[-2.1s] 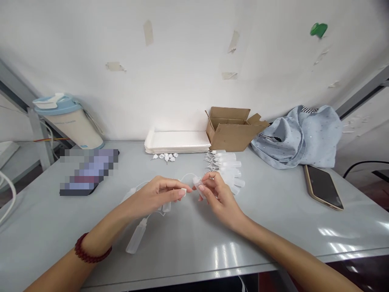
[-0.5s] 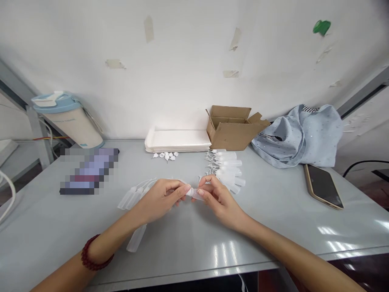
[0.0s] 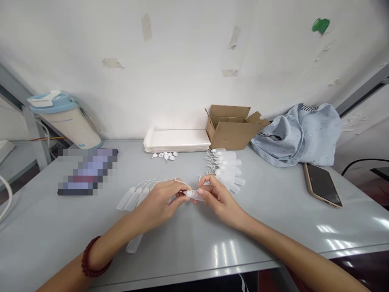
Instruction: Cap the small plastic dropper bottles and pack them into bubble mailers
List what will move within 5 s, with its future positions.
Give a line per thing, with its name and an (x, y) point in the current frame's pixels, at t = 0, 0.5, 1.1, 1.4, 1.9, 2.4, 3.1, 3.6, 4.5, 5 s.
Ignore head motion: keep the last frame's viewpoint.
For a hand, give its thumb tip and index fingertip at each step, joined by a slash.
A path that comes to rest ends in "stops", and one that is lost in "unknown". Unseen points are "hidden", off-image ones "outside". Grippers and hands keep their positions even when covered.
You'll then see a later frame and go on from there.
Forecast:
translucent dropper bottle: (198, 195) (198, 195) (198, 197) (198, 196) (199, 192) (197, 194) (198, 195) (200, 194) (200, 195) (203, 186)
small white cap: (190, 193) (190, 193) (190, 194) (190, 195) (189, 191) (189, 194) (190, 195) (192, 193) (192, 195) (196, 183)
left hand: (187, 194)/(191, 195) (191, 195)/(192, 202) (191, 195)/(190, 206) (192, 196)/(192, 204) (190, 188)/(181, 206) (191, 196)/(190, 201) (192, 191)/(182, 211) (191, 198)/(192, 198) (190, 198)/(192, 202) (180, 182)/(186, 184)
right hand: (199, 189)/(200, 189) (200, 189)/(201, 188) (199, 189)/(201, 188) (199, 188)/(200, 188) (196, 196)/(196, 190) (201, 186)/(199, 201) (201, 188)/(199, 202) (202, 183)/(207, 202) (201, 185)/(209, 203) (203, 181)/(207, 196)

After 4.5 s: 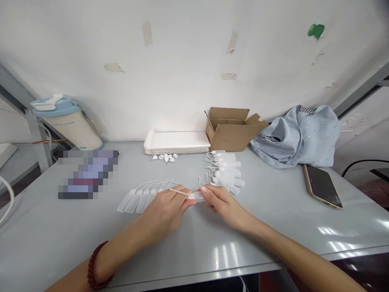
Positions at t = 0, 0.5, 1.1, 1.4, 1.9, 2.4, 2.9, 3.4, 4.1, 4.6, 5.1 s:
translucent dropper bottle: (200, 196) (202, 188) (219, 190) stops
translucent dropper bottle: hidden hidden (167, 202) (167, 202) (167, 202) (175, 193) (203, 186) (195, 198) (196, 202) (199, 203) (196, 205)
small white cap: (191, 196) (196, 185) (208, 188) (208, 188) (208, 188) (208, 188) hidden hidden hidden hidden hidden
small white cap: hidden hidden hidden hidden (165, 169) (172, 172) (181, 184) (187, 192) (190, 199) (191, 200) (190, 203)
left hand: (190, 200)/(193, 204) (180, 184)/(186, 186) (152, 165)/(160, 160) (154, 165)/(160, 162) (167, 171)/(167, 162) (174, 175)/(172, 171) (185, 184)/(189, 182) (189, 193)/(191, 194) (191, 200)/(193, 207) (193, 200)/(190, 208) (193, 207)/(198, 205)
right hand: (201, 187)/(209, 204) (203, 183)/(207, 197) (223, 172)/(218, 172) (204, 189)/(200, 189) (173, 199)/(176, 199) (176, 200)/(187, 201) (203, 192)/(202, 195) (198, 206)/(195, 212) (195, 209)/(199, 215) (195, 210)/(205, 212) (198, 213)/(199, 219)

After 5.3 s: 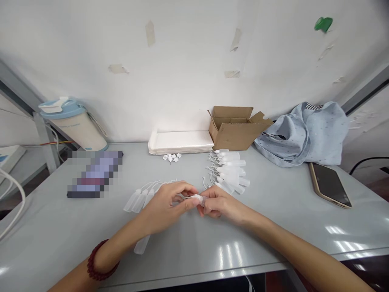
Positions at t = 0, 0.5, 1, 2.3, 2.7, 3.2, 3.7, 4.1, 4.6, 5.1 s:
translucent dropper bottle: (203, 201) (202, 199) (199, 191) (200, 192) (197, 192) (200, 192) (199, 189) (198, 190) (198, 193) (200, 194)
small white cap: (197, 198) (194, 195) (191, 190) (191, 190) (189, 191) (192, 191) (190, 188) (190, 189) stops
left hand: (200, 199)/(201, 199) (198, 199)/(198, 202) (193, 194)/(193, 195) (193, 194)/(195, 196) (192, 185)/(179, 206) (194, 192)/(188, 200) (189, 182)/(185, 202) (190, 185)/(183, 206) (191, 190)/(182, 207) (192, 190)/(187, 201)
right hand: (205, 210)/(205, 218) (199, 207)/(200, 209) (197, 186)/(206, 198) (198, 181)/(209, 199) (197, 200)/(193, 190) (198, 183)/(214, 196) (199, 190)/(192, 190) (200, 192)/(193, 187) (198, 187)/(204, 203) (198, 184)/(205, 204)

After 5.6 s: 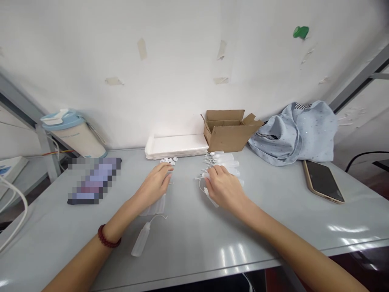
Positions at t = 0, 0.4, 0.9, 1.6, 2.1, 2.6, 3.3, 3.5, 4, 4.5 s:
translucent dropper bottle: (141, 240) (141, 240) (141, 240) (137, 243) (164, 242) (193, 197) (192, 200) (192, 199) (193, 196) (196, 195)
small white cap: hidden hidden (173, 173) (171, 176) (172, 177) (178, 185) (186, 199) (188, 196) (191, 196) (192, 195)
left hand: (170, 174)/(174, 172) (171, 169)/(176, 168) (174, 175)/(176, 172) (170, 178)/(173, 176) (171, 179)/(174, 178) (180, 186)/(182, 188) (190, 198)/(190, 203) (189, 198)/(191, 199) (190, 192)/(189, 182) (189, 199)/(190, 202)
right hand: (209, 178)/(209, 180) (211, 179)/(209, 181) (190, 203)/(191, 206) (119, 262)/(146, 234) (159, 258)/(171, 238) (195, 206)/(187, 194) (195, 202)/(191, 198) (195, 201)/(191, 196) (195, 200)/(194, 194) (200, 196)/(195, 193)

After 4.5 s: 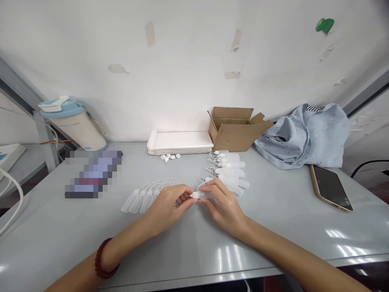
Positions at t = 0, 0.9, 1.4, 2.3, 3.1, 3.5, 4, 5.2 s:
translucent dropper bottle: (202, 195) (202, 200) (207, 201) (203, 208) (204, 210) (202, 207) (206, 207) (213, 191)
small white cap: (196, 195) (195, 198) (198, 199) (195, 203) (195, 203) (194, 203) (197, 202) (207, 181)
left hand: (193, 198)/(193, 201) (198, 193)/(190, 214) (200, 200)/(197, 207) (196, 201)/(190, 217) (194, 199)/(184, 217) (192, 194)/(183, 217) (198, 202)/(187, 219) (163, 165)/(170, 164)
right hand: (204, 196)/(200, 193) (208, 197)/(199, 199) (206, 200)/(199, 201) (202, 214)/(207, 217) (196, 212)/(199, 216) (193, 213)/(192, 209) (194, 214)/(204, 220) (211, 183)/(209, 176)

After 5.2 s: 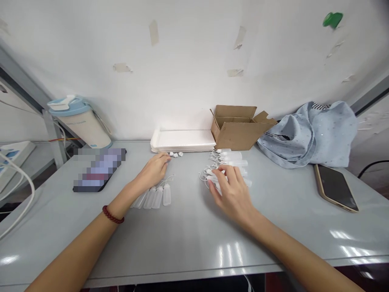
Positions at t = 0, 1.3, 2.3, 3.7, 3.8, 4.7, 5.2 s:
translucent dropper bottle: (167, 195) (174, 192) (196, 189) stops
small white cap: (210, 179) (212, 188) hidden hidden hidden hidden hidden
small white cap: hidden (167, 164) (187, 179) (190, 183) (190, 183) (190, 185) (188, 185)
left hand: (166, 162)/(173, 161) (172, 164)/(169, 163) (188, 175)/(187, 174) (190, 182)/(190, 180) (190, 180)/(190, 180) (191, 180)/(190, 193) (188, 188)/(195, 186)
right hand: (213, 180)/(211, 174) (175, 197)/(184, 204) (197, 191)/(203, 195) (198, 190)/(203, 194) (200, 189)/(202, 194) (199, 189)/(202, 197) (196, 190)/(201, 192)

